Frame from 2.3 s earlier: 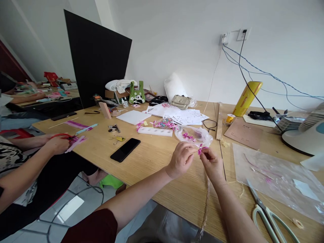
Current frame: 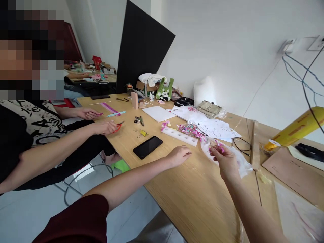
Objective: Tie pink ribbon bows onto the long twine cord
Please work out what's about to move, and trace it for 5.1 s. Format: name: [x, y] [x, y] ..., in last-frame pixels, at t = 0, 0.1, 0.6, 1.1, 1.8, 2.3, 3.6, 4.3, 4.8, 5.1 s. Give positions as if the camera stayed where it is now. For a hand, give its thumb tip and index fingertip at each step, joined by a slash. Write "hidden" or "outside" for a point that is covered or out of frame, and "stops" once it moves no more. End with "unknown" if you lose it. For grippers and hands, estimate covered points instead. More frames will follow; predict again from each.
pink ribbon bow: [219, 147] [212, 145] [199, 137] [185, 133] [190, 131] [205, 138] [179, 139] [184, 142] [173, 129] [174, 128]
left hand: [190, 155]/[194, 156] [194, 153]/[197, 152] [179, 144]/[181, 145] [177, 138]/[179, 137] [179, 132]/[181, 132] [198, 146]/[196, 149] [184, 143]/[181, 143] [186, 144]/[185, 146] [176, 130]/[175, 132] [175, 129]/[175, 129]
right hand: [211, 148]/[212, 150] [205, 146]/[206, 148] [194, 138]/[194, 142] [180, 132]/[181, 135] [185, 131]/[187, 134] [202, 142]/[205, 147] [185, 146]/[183, 144] [186, 147]/[185, 148] [189, 148]/[185, 144] [189, 148]/[187, 144]

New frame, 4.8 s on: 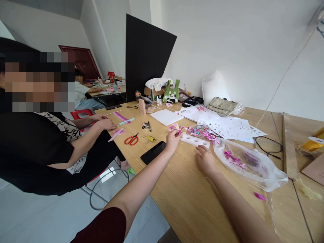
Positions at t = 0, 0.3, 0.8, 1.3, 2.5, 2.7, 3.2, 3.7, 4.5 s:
pink ribbon bow: [179, 133] [181, 131] [183, 131] [184, 131] [184, 132] [184, 132] [184, 132] [185, 132] [188, 131]
left hand: [183, 134]/[181, 136] [182, 133]/[182, 133] [184, 133]/[184, 134] [183, 132]/[184, 133] [183, 133]/[184, 135] [183, 133]/[184, 135] [184, 134]/[184, 136] [185, 135]/[185, 137] [190, 150]/[191, 154]

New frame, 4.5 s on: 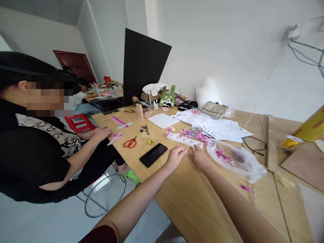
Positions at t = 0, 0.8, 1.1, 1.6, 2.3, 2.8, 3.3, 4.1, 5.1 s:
thin pale thread: hidden hidden hidden hidden [199, 145] [206, 150] [208, 152] [202, 148] [229, 170]
left hand: [185, 150]/[186, 153] outside outside [241, 188]/[243, 190] [200, 140]/[201, 146] [206, 150]/[204, 157] [209, 152]/[204, 159] [201, 146]/[202, 153] [220, 171]/[221, 172]
right hand: [191, 153]/[190, 148] outside outside outside [233, 213]/[230, 218] [218, 206]/[216, 211] [223, 187]/[218, 190] [206, 172]/[205, 174] [236, 171]/[238, 171]

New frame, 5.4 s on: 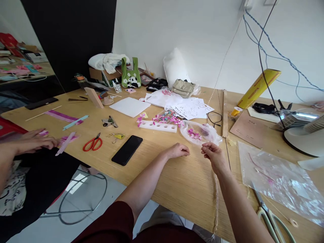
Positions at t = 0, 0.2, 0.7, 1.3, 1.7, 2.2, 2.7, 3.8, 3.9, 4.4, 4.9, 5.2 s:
thin pale thread: [196, 149] [193, 155] [196, 155] [197, 153] [199, 154] [193, 152] [198, 155] [239, 149] [242, 149] [233, 148] stops
left hand: [189, 155]/[189, 156] [190, 154]/[188, 156] [197, 156]/[196, 156] [200, 156]/[195, 152] [196, 150]/[193, 151] [194, 147]/[190, 154] [199, 152]/[196, 159] [197, 154]/[194, 158] [196, 154]/[196, 156] [196, 151]/[190, 156] stops
right hand: [202, 147]/[203, 146] [196, 153]/[197, 152] [195, 157]/[198, 154] [193, 158]/[196, 152] [202, 153]/[204, 151] [192, 151]/[193, 153] [196, 155]/[197, 158] [243, 151]/[239, 149] [246, 152]/[242, 150] [235, 152]/[234, 151] [238, 150]/[237, 153] [238, 152]/[236, 153]

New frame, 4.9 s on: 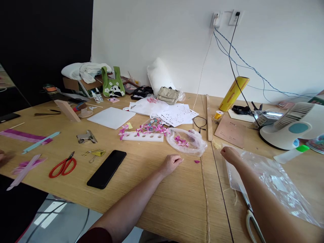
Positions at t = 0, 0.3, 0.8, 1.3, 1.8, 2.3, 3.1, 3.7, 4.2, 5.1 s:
left hand: [183, 160]/[178, 165] [183, 160]/[178, 165] [183, 159]/[178, 165] [182, 158]/[178, 164] [174, 152]/[181, 145] [176, 153]/[182, 147] stops
right hand: [223, 152]/[222, 156] [223, 155]/[221, 156] [224, 149]/[222, 152] [223, 143]/[222, 142] [203, 149]/[195, 148] [196, 149]/[189, 147] [183, 141]/[183, 142] [183, 141]/[183, 142] [188, 137]/[188, 139] [189, 142]/[187, 142]

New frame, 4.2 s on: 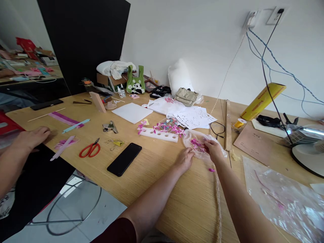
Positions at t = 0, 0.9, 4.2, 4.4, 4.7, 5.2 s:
small pink ribbon piece: [205, 144] [207, 148] hidden hidden [204, 145] [213, 143]

